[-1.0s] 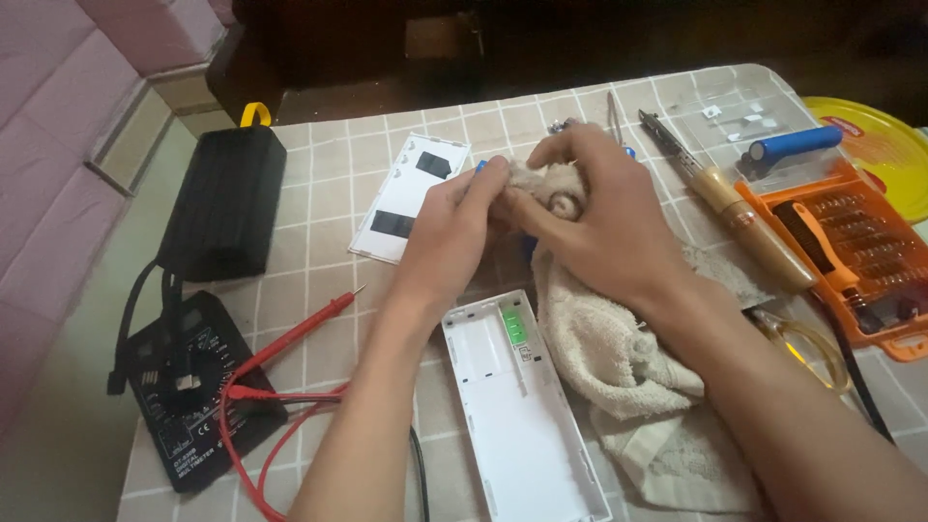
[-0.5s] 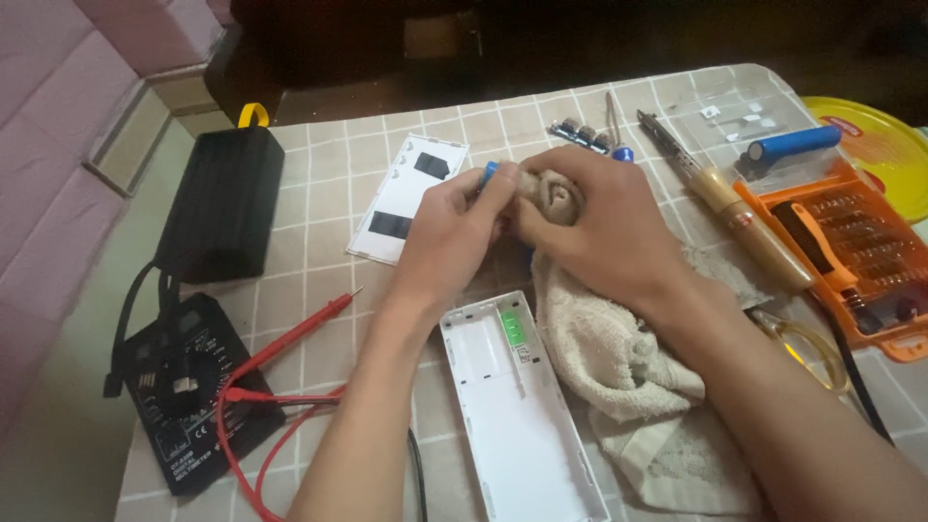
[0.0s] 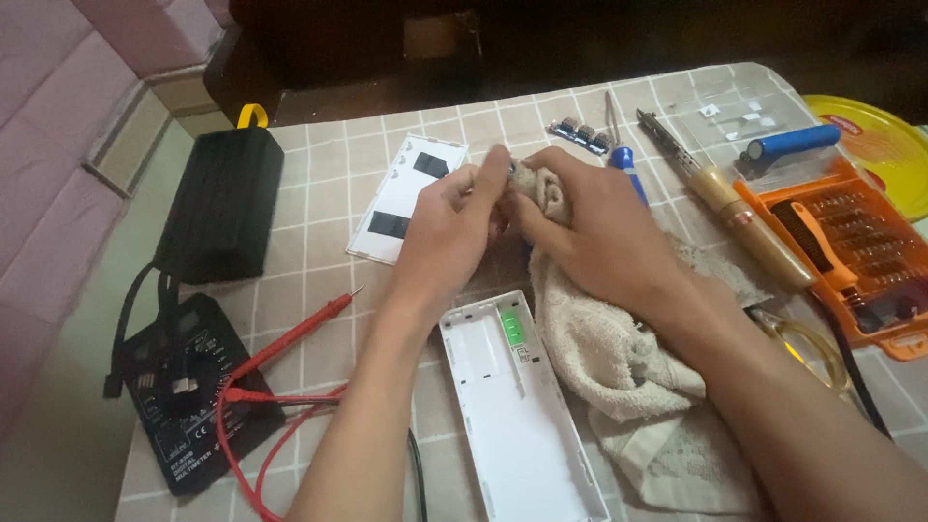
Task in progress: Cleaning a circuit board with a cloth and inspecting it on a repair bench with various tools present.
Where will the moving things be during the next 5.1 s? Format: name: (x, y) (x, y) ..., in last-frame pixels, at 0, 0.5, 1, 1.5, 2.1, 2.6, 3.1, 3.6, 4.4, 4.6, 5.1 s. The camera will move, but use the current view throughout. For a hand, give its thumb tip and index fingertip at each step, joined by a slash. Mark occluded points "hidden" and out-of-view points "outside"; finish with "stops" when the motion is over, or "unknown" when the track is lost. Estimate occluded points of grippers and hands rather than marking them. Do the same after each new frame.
left hand: (505, 151)/(496, 212) (508, 154)/(497, 214) (501, 164)/(506, 209) (512, 156)/(506, 214) (485, 159)/(504, 205) (526, 166)/(497, 217) (493, 169)/(501, 210) (498, 161)/(515, 217) (511, 157)/(508, 214) (526, 165)/(523, 216) (534, 175)/(524, 215)
right hand: (514, 200)/(520, 185) (507, 202)/(526, 226) (502, 201)/(499, 213) (499, 199)/(526, 197) (502, 207)/(515, 184) (513, 208)/(519, 188) (502, 209)/(523, 189) (497, 213)/(526, 182) (525, 215)/(542, 189) (531, 215)/(546, 190) (542, 218)/(544, 187)

